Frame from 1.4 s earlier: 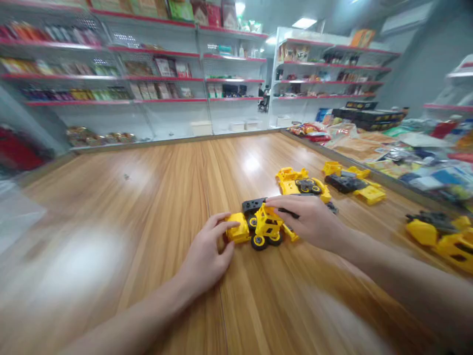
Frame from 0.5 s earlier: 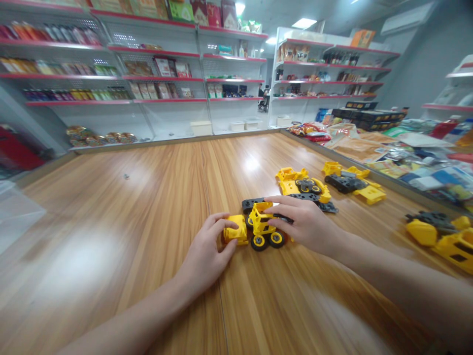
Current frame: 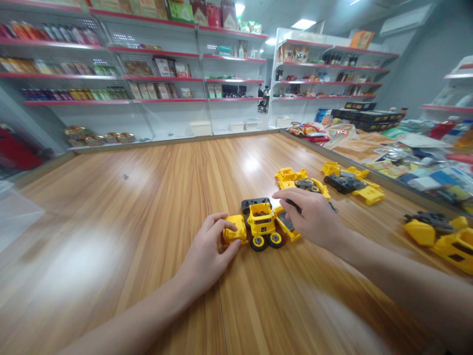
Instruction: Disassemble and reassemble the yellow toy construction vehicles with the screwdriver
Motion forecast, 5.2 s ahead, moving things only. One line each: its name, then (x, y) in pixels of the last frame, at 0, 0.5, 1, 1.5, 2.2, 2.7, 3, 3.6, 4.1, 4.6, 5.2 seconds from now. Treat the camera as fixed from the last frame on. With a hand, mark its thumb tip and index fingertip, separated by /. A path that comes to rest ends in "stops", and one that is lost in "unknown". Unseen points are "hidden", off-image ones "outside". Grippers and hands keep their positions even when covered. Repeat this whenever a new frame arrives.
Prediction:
yellow toy truck cab: (261, 220) (261, 220) (262, 223) (253, 233) (250, 238) (246, 236) (246, 237) (219, 209) (216, 219) stops
yellow toy cab base: (235, 230) (235, 231) (236, 238) (232, 245) (229, 244) (227, 244) (226, 244) (223, 246) (226, 251) stops
black toy chassis: (255, 204) (255, 204) (255, 204) (250, 210) (250, 213) (250, 213) (250, 213) (250, 214) (249, 214) (249, 213) (249, 217)
yellow and gray dump bed: (287, 225) (285, 223) hidden hidden (284, 245) stops
small black screwdriver: (293, 205) hidden hidden hidden (287, 223) (284, 227) (287, 210) (283, 212) (281, 216) (279, 218) (276, 222)
black and yellow toy wheel: (258, 242) (258, 242) (257, 244) (254, 253) (252, 260) stops
black and yellow toy wheel: (276, 239) (276, 239) (276, 239) (273, 245) (270, 262) stops
left hand: (236, 239)/(234, 233) (238, 243)/(239, 231) (243, 249)/(243, 224) (249, 257)/(245, 221) (246, 252)/(244, 225) (247, 250)/(244, 225) (242, 247)/(241, 214) (217, 218)/(206, 208) (221, 223)/(219, 213) (239, 257)/(252, 236) (239, 257)/(251, 253)
right hand: (284, 202)/(273, 200) (283, 206)/(270, 201) (276, 217)/(259, 208) (270, 227)/(255, 224) (277, 229)/(275, 226) (272, 228)/(291, 237) (276, 209)/(272, 210) (271, 215)/(262, 210) (271, 219)/(260, 214) (272, 222)/(265, 220) (269, 226)/(258, 221)

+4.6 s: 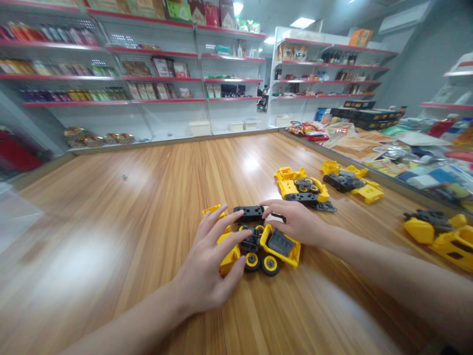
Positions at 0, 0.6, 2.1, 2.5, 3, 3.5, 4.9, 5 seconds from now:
yellow toy cab base: (228, 253) (228, 252) (216, 250) stops
black toy chassis: (248, 213) (248, 217) (248, 221) (236, 229) (234, 230) (231, 237) (233, 240) (234, 240)
yellow and gray dump bed: (281, 245) (281, 245) (281, 245) (278, 251) (279, 221) (278, 223) (278, 214) (278, 214)
small black screwdriver: (278, 217) (275, 222) (289, 224) (281, 228) (285, 222) (281, 223) (284, 228) (283, 229)
gray toy grille piece: (250, 242) (248, 245) (211, 207) stops
left hand: (238, 257)/(251, 236) (238, 256)/(250, 252) (235, 241)/(234, 211) (231, 238)/(233, 220) (230, 242)/(230, 221) (230, 247)/(234, 230) (229, 256)/(242, 245) (229, 258)/(245, 248)
right hand: (271, 221)/(265, 219) (268, 225)/(257, 221) (270, 225)/(266, 227) (265, 259)/(259, 209) (276, 227)/(269, 216) (269, 229)/(265, 221) (266, 234)/(261, 228) (266, 235)/(261, 230)

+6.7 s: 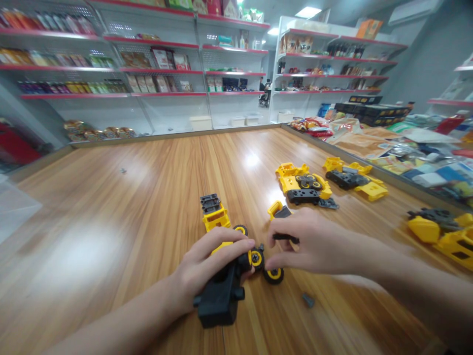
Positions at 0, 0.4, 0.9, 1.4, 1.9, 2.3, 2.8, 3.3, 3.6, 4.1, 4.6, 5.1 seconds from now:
black toy chassis: (222, 291) (222, 270) (216, 293) (213, 308) (212, 316) (211, 295) (223, 289) (226, 300) (227, 297) (230, 298) stops
small black screwdriver: (285, 238) (294, 278) (285, 248) (278, 254) (275, 251) (275, 245) (263, 255) (266, 259) (266, 258) (268, 258) stops
black and yellow toy wheel: (242, 261) (241, 246) (242, 258) (244, 269) (243, 275) (239, 256) (246, 257) (248, 267) stops
small gray screw: (308, 301) (301, 295) (263, 252) (251, 267) (250, 272) (244, 254) (252, 255) hidden hidden hidden hidden hidden
left hand: (243, 268)/(252, 244) (241, 261)/(251, 236) (246, 269)/(252, 243) (245, 277)/(252, 251) (246, 284)/(253, 253) (246, 265)/(246, 238) (243, 267)/(249, 241) (245, 274)/(255, 248) stops
right hand: (268, 268)/(276, 251) (309, 322)/(311, 294) (268, 256)/(269, 260) (258, 275)/(255, 277) (252, 268)/(254, 261) (262, 252)/(263, 256) (263, 261)/(261, 265) (265, 265)/(266, 272) (266, 264)/(269, 271) (268, 267)/(263, 266) (268, 266)/(265, 266) (268, 269)/(265, 272)

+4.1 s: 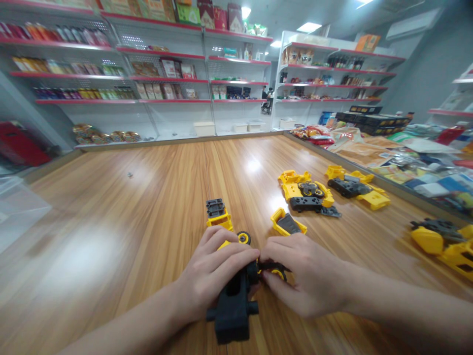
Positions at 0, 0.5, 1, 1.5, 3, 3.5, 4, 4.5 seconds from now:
right hand: (271, 274)/(267, 273) (271, 273)/(269, 274) (271, 276)/(268, 279) (270, 274)/(271, 279) (268, 271)/(276, 282) (269, 276)/(279, 287) (269, 274)/(271, 280) (269, 274)/(274, 283)

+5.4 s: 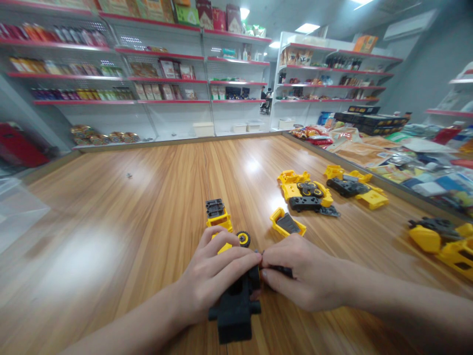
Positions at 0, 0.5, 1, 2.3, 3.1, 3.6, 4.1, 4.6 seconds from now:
black toy chassis: (236, 306) (235, 333) (243, 271) (243, 250) (232, 252) (230, 252) stops
small black screwdriver: (281, 270) (267, 247) hidden (285, 262) (286, 259) (287, 256) (279, 262) (278, 258)
black and yellow toy wheel: hidden (276, 278) (276, 279) (267, 259) (265, 253) (266, 251) (260, 261) (257, 261)
left hand: (251, 283)/(260, 258) (250, 307)/(268, 301) (239, 282)/(266, 271) (242, 289)/(257, 250) (249, 268)/(243, 251) (250, 268)/(242, 251) (253, 278)/(246, 250) (257, 273)/(255, 251)
right hand: (270, 276)/(273, 288) (274, 253)/(276, 260) (275, 300)/(275, 271) (270, 278)/(259, 252) (272, 275)/(254, 248) (272, 270)/(258, 244) (267, 279)/(251, 250) (267, 276)/(255, 249)

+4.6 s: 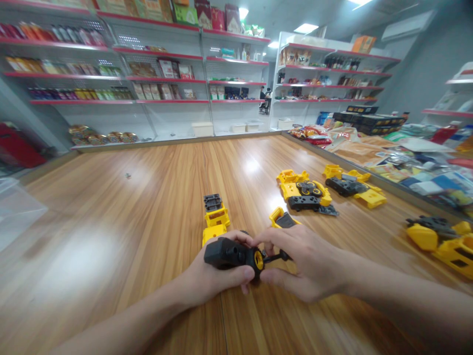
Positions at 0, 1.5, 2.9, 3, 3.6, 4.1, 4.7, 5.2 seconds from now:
small black screwdriver: (277, 256) (371, 244) (280, 261) (280, 260) (277, 251) (273, 261) stops
left hand: (256, 271)/(254, 250) (259, 280)/(257, 257) (255, 283)/(254, 259) (255, 285)/(255, 259) (248, 269)/(249, 248) (255, 272)/(253, 251) (259, 275)/(256, 253) (260, 275)/(256, 254)
right hand: (267, 275)/(255, 248) (359, 221)/(363, 233) (259, 278)/(263, 273) (258, 280)/(265, 274) (275, 257)/(275, 265) (271, 267)/(272, 274) (272, 267)/(272, 269) (271, 268)/(269, 267)

